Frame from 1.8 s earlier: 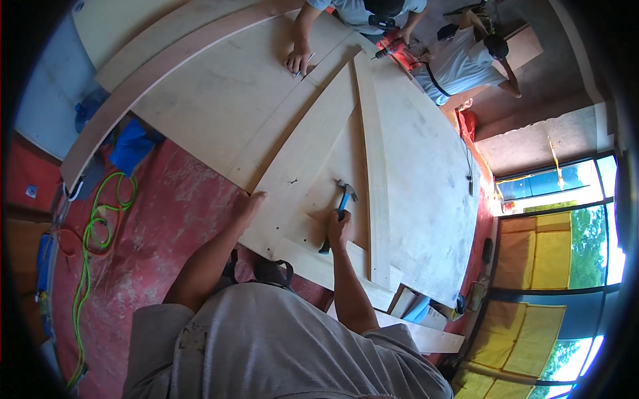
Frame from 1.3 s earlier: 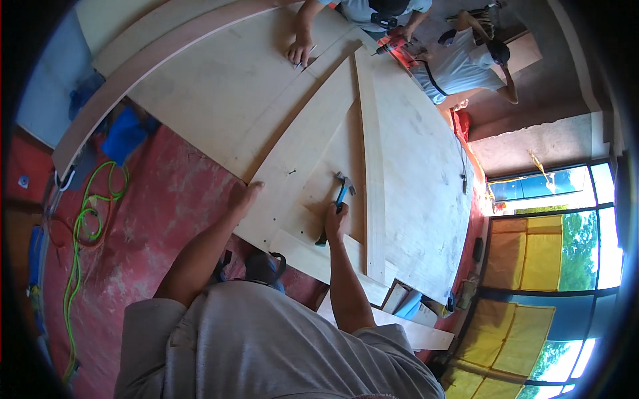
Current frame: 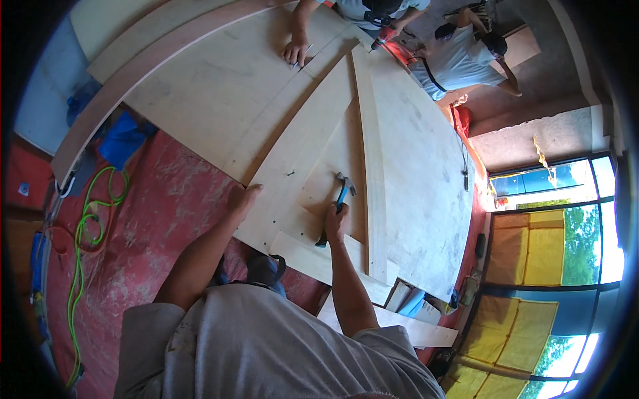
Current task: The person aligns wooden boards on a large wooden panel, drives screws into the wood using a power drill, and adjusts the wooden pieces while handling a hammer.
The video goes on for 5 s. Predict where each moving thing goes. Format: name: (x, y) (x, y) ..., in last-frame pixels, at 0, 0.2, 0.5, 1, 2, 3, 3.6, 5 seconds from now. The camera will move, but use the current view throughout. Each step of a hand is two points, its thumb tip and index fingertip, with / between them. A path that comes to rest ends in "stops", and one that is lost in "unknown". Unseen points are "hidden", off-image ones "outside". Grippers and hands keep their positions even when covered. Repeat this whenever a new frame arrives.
claw hammer with blue and black handle: (337, 203) (338, 203) (339, 203) (338, 204) (339, 207) (334, 190) (333, 190) (340, 183)
right hand: (334, 203)/(339, 204) (334, 202)/(338, 204) (334, 203)/(338, 205) (334, 203)/(338, 204) (337, 204)/(341, 205) (333, 180)/(331, 179) (334, 182)/(331, 182) (340, 171)/(336, 172)

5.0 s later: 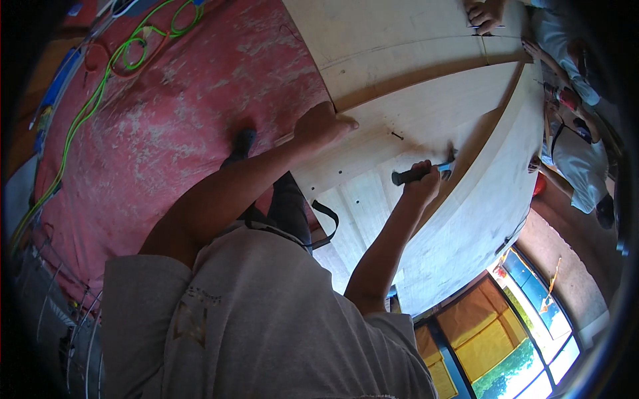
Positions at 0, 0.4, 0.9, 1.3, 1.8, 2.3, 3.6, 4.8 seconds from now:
claw hammer with blue and black handle: (426, 172) (426, 169) (422, 158) (419, 159) (421, 156) (420, 155) (419, 156) (426, 163)
left hand: (355, 124)/(335, 110) (354, 123)/(335, 110) (354, 119)/(337, 109) (343, 118)/(330, 111) (347, 113)/(331, 105) (347, 110)/(329, 104) (346, 112)/(333, 105) (353, 122)/(334, 109)
right hand: (435, 161)/(431, 157) (435, 158)/(432, 155) (431, 148)/(428, 144) (423, 151)/(422, 145) (418, 150)/(422, 148) (419, 149)/(422, 147) (419, 151)/(419, 148) (436, 152)/(430, 151)

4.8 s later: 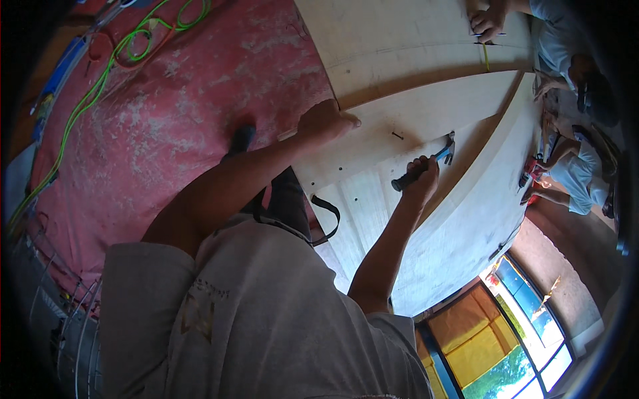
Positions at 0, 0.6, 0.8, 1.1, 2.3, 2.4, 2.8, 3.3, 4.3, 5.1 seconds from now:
claw hammer with blue and black handle: (425, 166) (428, 172) (422, 164) (421, 168) (442, 227) stops
left hand: (357, 121)/(339, 107) (358, 121)/(342, 110) (356, 121)/(339, 109) (358, 119)/(343, 108) (352, 107)/(334, 95) (352, 108)/(334, 96) (351, 104)/(331, 96) (355, 108)/(335, 98) (354, 106)/(334, 97) (356, 109)/(335, 103)
right hand: (436, 155)/(429, 154) (436, 162)/(430, 159) (430, 156)/(424, 155) (428, 161)/(422, 159) (418, 205)/(430, 205) (400, 201)/(412, 199) (395, 192)/(408, 195) stops

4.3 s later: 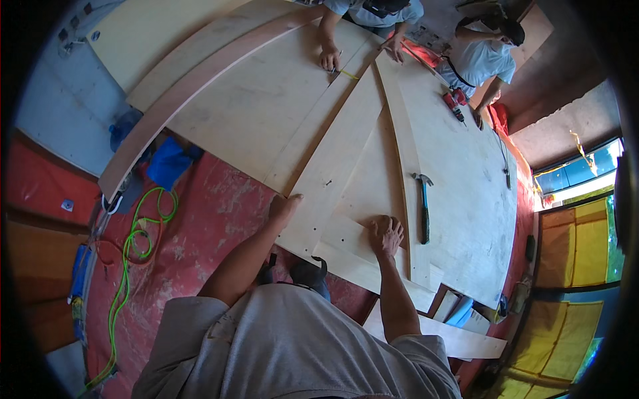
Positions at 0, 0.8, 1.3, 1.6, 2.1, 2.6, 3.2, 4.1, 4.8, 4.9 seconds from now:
left hand: (300, 194)/(288, 200) (302, 194)/(291, 202) (301, 196)/(291, 204) (307, 192)/(296, 200) (296, 194)/(286, 193) (293, 187)/(284, 189) (281, 192)/(279, 200) (292, 199)/(285, 194) stops
right hand: (374, 221)/(387, 215) (375, 222)/(387, 216) (375, 223)/(386, 216) (379, 222)/(392, 215) (372, 225)/(385, 218) (372, 216)/(388, 209) (432, 282)/(434, 282) (438, 282)/(433, 288) stops

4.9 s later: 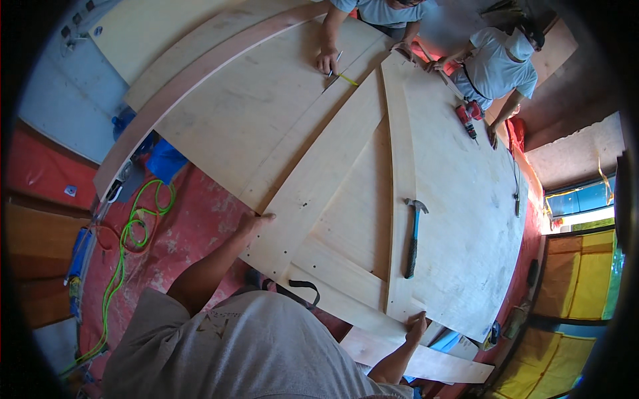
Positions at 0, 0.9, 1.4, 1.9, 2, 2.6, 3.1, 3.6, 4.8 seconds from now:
left hand: (272, 212)/(267, 213) (276, 213)/(271, 213) (281, 211)/(274, 214) stops
right hand: (425, 308)/(415, 315) (427, 304)/(419, 309) (418, 325)/(422, 326) (379, 332)/(375, 335) (375, 330)/(373, 331) (359, 316)/(350, 314) (359, 315)/(349, 314) (362, 314)/(351, 314) (365, 314)/(351, 311)

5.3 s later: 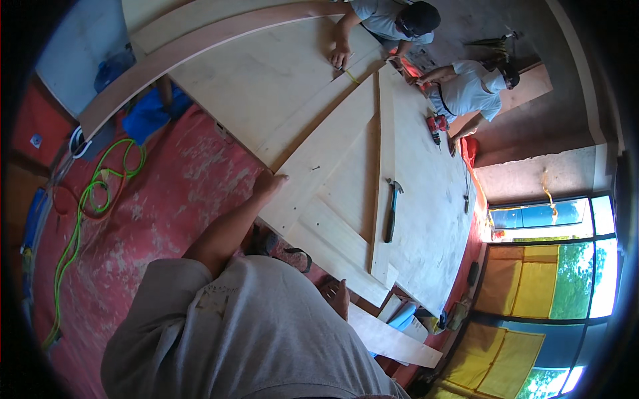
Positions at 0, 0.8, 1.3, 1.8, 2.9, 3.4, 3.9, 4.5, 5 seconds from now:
right hand: (345, 279)/(331, 278) (347, 280)/(334, 280) (346, 280)/(334, 279) (345, 281)/(333, 280) (346, 280)/(334, 280) (333, 278)/(326, 279) stops

